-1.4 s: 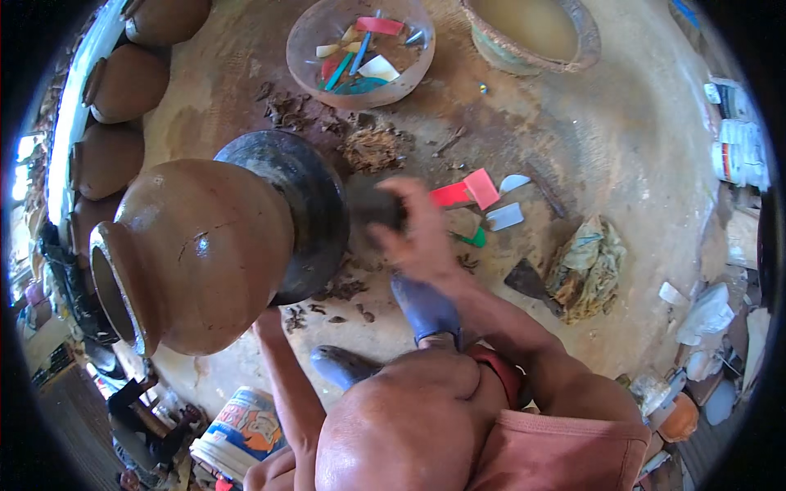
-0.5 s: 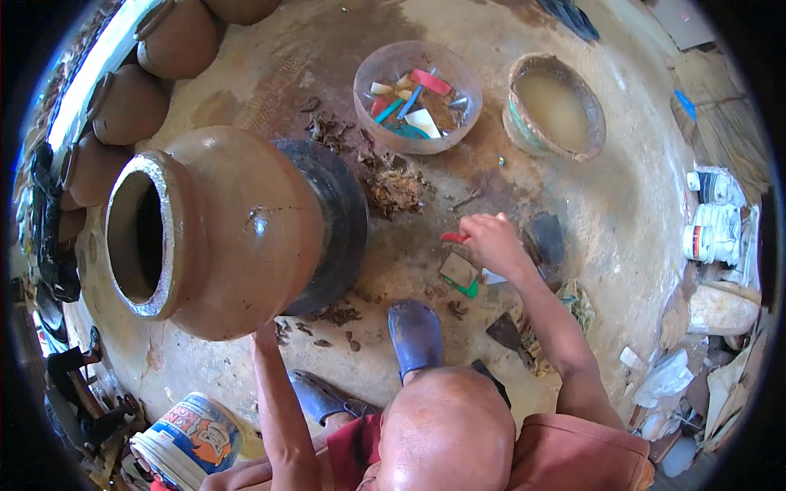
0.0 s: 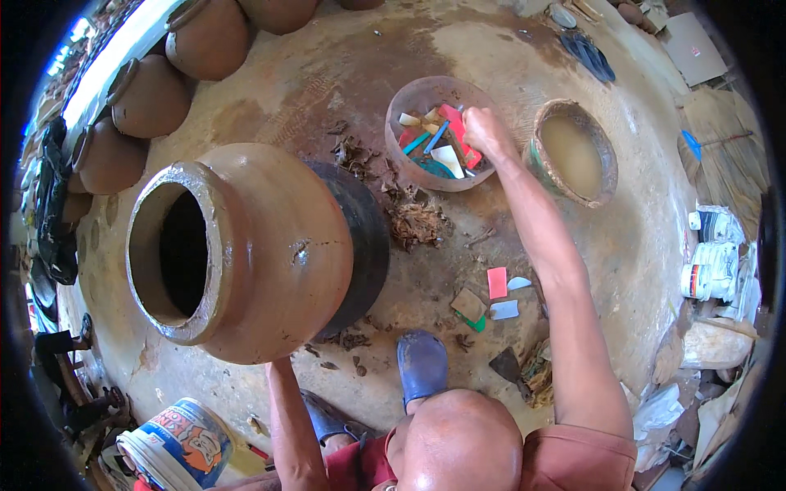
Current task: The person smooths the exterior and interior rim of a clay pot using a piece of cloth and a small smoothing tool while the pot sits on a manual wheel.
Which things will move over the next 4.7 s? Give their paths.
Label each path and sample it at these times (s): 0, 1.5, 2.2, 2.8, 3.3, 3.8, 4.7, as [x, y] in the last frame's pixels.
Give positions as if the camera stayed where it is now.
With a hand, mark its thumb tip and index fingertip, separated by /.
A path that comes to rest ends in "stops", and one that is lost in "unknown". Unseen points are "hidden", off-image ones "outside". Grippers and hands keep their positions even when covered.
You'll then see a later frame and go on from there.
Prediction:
red plastic smoothing card: [456, 124] [344, 200] [329, 215] [329, 229] [320, 230] [341, 235] [340, 234]
wet brown clay pot: [243, 252] [243, 252] [230, 250] [224, 256] [214, 254] [229, 250] [235, 254]
dark round pottery wheel: [351, 245] [316, 257] [296, 255] [294, 257] [292, 255] [316, 253] [317, 253]
left hand: [259, 306]/[260, 300] [215, 288]/[220, 282] [231, 296]/[241, 286] [237, 312]/[247, 305] [262, 319]/[256, 309] [295, 314]/[312, 314] [314, 320]/[338, 323]
right hand: [467, 129]/[468, 125] [351, 210]/[354, 207] [340, 234]/[333, 217] [344, 248]/[338, 233] [340, 248]/[329, 226] [370, 248]/[360, 230] [365, 249]/[351, 229]

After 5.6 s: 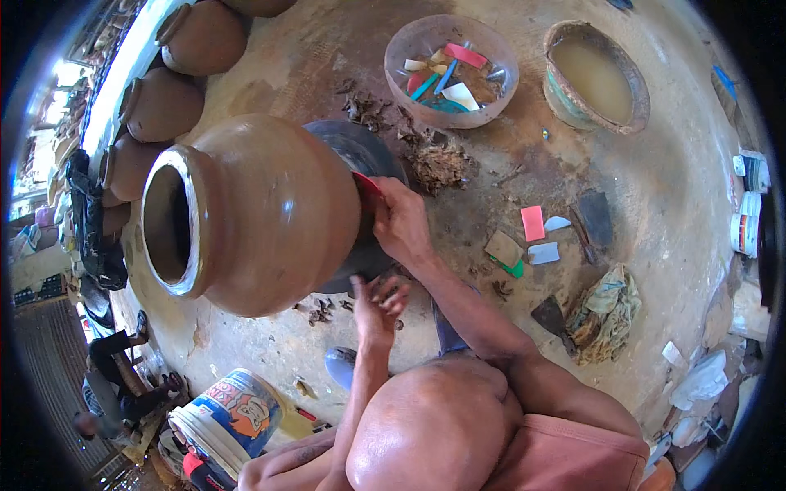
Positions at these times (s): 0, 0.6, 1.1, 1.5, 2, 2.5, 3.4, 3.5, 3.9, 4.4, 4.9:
red plastic smoothing card: [366, 185] [349, 187] [356, 179] [362, 185] [353, 186] [348, 187] [347, 199] [341, 201] [351, 202] [369, 191] [354, 192]
wet brown clay pot: [254, 215] [242, 216] [248, 215] [255, 209] [249, 215] [250, 212] [249, 215] [253, 219] [261, 213] [273, 205] [266, 202]
dark round pottery wheel: [360, 209] [345, 209] [352, 207] [359, 205] [354, 206] [351, 207] [350, 211] [347, 213] [355, 209] [375, 206] [376, 209]
left hand: [333, 272]/[351, 270] [290, 276]/[306, 266] [282, 272]/[293, 259] [298, 275]/[316, 266] [293, 276]/[307, 267] [286, 277]/[292, 263] [297, 282]/[311, 275] [289, 275]/[300, 266] [296, 277]/[311, 261] [313, 271]/[325, 264] [296, 274]/[311, 263]
right hand: [389, 202]/[368, 181] [368, 205]/[351, 186] [374, 198]/[358, 181] [371, 201]/[353, 186] [378, 201]/[360, 182] [364, 204]/[346, 185] [359, 213]/[334, 190] [356, 217]/[334, 195] [369, 220]/[354, 198] [384, 207]/[365, 187] [366, 207]/[352, 192]

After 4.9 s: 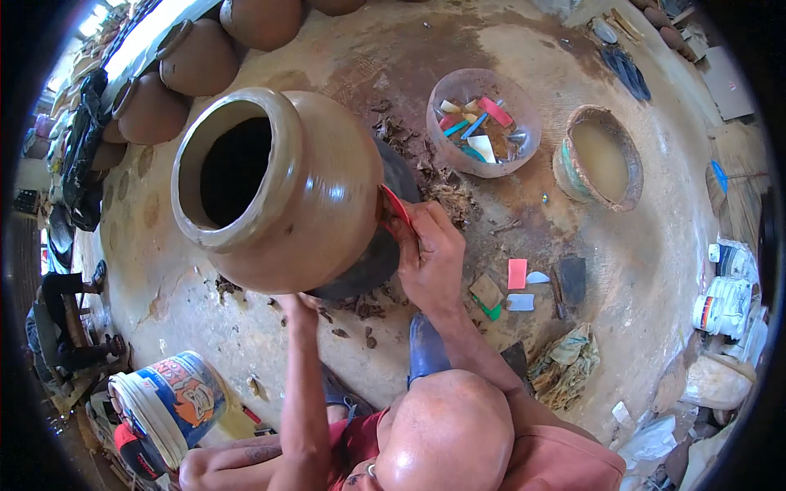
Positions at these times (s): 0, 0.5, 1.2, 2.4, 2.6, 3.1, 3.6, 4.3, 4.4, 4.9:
red plastic smoothing card: [395, 205] [391, 197] [387, 194] [379, 187] [376, 195] [381, 189] [371, 194] [375, 197] [372, 197] [360, 212]
dark round pottery wheel: [381, 230] [380, 230] [384, 236] [389, 242] [392, 242] [396, 244] [393, 244] [403, 245] [401, 245] [398, 256]
left hand: [289, 269]/[303, 263] [284, 268]/[295, 260] [330, 285]/[343, 285] [299, 276]/[311, 268] [300, 279]/[307, 271] [303, 274]/[306, 270] [305, 276]/[309, 274] [346, 279]/[369, 282] [307, 271]/[326, 269] [329, 274]/[342, 270]
right hand: [400, 221]/[394, 204] [404, 218]/[395, 195] [403, 219]/[395, 188] [405, 206]/[387, 168] [403, 211]/[376, 176] [401, 205]/[379, 174] [399, 205]/[374, 177] [404, 210]/[375, 179] [400, 213]/[367, 179] [401, 228]/[355, 194]

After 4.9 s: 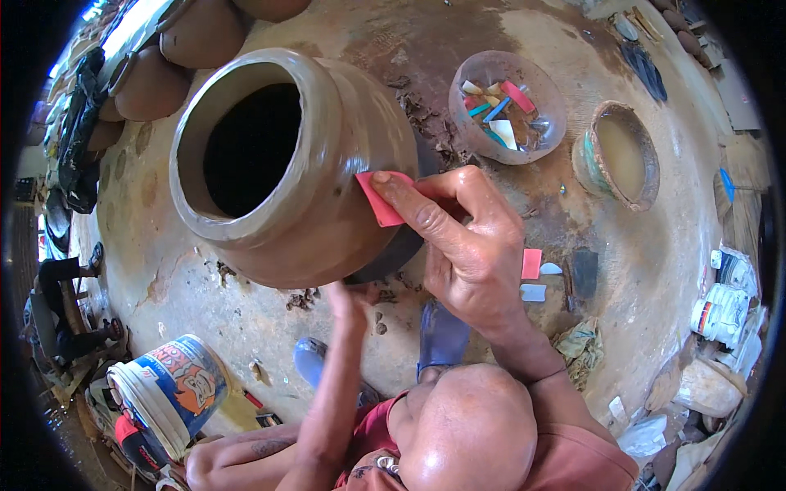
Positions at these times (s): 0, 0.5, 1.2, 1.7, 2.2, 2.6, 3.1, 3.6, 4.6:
red plastic smoothing card: [384, 199] [381, 195] [362, 201] [372, 190] [371, 182] [374, 172] [369, 195] [361, 250] [394, 183]
wet brown clay pot: [293, 169] [294, 172] [284, 168] [292, 167] [290, 163] [298, 164] [295, 166] [282, 168] [270, 177]
dark round pottery wheel: [404, 239] [406, 239] [394, 241] [404, 238] [407, 237] [417, 233] [413, 238] [418, 174] [398, 232]
left hand: [331, 258]/[344, 253] [330, 262]/[350, 259] [303, 254]/[302, 248] [297, 255]/[307, 249] [303, 256]/[312, 253] [303, 261]/[316, 252] [354, 263]/[373, 259] [291, 233]/[293, 219] [291, 259]/[306, 250]
right hand: [428, 218]/[382, 178] [421, 230]/[381, 179] [419, 215]/[364, 178] [414, 223]/[364, 171] [426, 200]/[368, 160] [429, 190]/[366, 152] [422, 209]/[364, 171] [402, 280]/[342, 235] [421, 195]/[404, 165]

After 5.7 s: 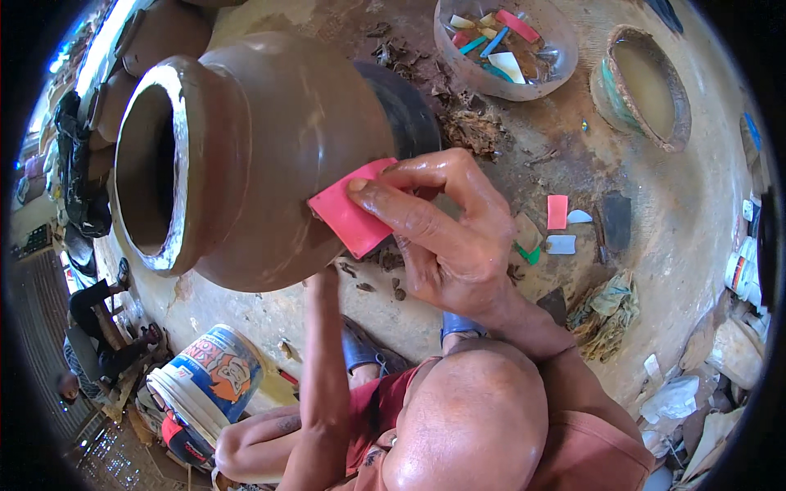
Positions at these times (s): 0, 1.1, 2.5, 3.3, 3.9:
red plastic smoothing card: [355, 207] [371, 204] [382, 181] [385, 159] [383, 158]
wet brown clay pot: [255, 162] [241, 171] [227, 169] [219, 169] [225, 166]
dark round pottery wheel: [405, 129] [380, 150] [372, 148] [352, 168] [353, 171]
left hand: [298, 225]/[314, 213] [336, 237]/[352, 226] [321, 240]/[343, 235] [290, 227]/[307, 221] [338, 237]/[358, 235]
right hand: [385, 223]/[358, 189] [391, 218]/[381, 192] [402, 196]/[396, 169] [403, 171]/[395, 152] [394, 172]/[387, 154]

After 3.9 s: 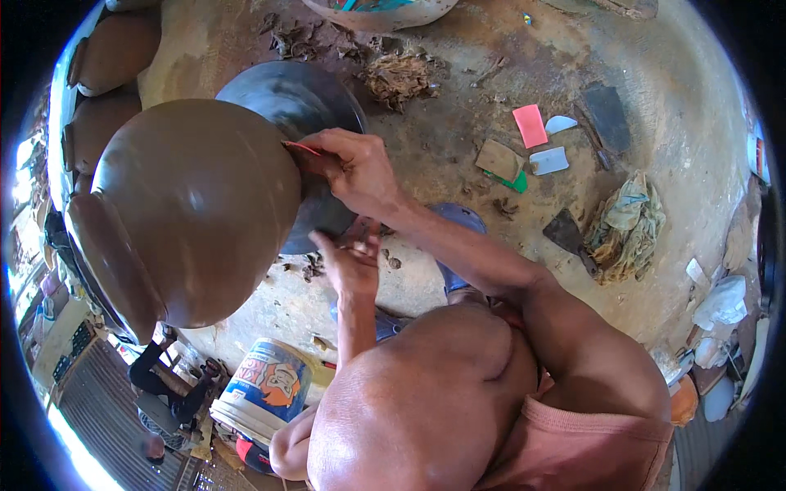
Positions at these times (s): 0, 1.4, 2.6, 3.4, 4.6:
red plastic smoothing card: [303, 149] [277, 73] [271, 123] [278, 121] [259, 179]
wet brown clay pot: [188, 215] [195, 215] [201, 210] [203, 196] [197, 211]
dark round pottery wheel: [305, 162] [312, 162] [314, 159] [321, 151] [309, 133]
left hand: [313, 232]/[336, 219] [246, 229]/[255, 225] [283, 229]/[292, 214] [282, 230]/[301, 213] [297, 233]/[310, 209]
right hand: [323, 156]/[304, 144] [299, 96]/[273, 80] [308, 132]/[285, 118] [309, 134]/[277, 120] [296, 186]/[265, 166]

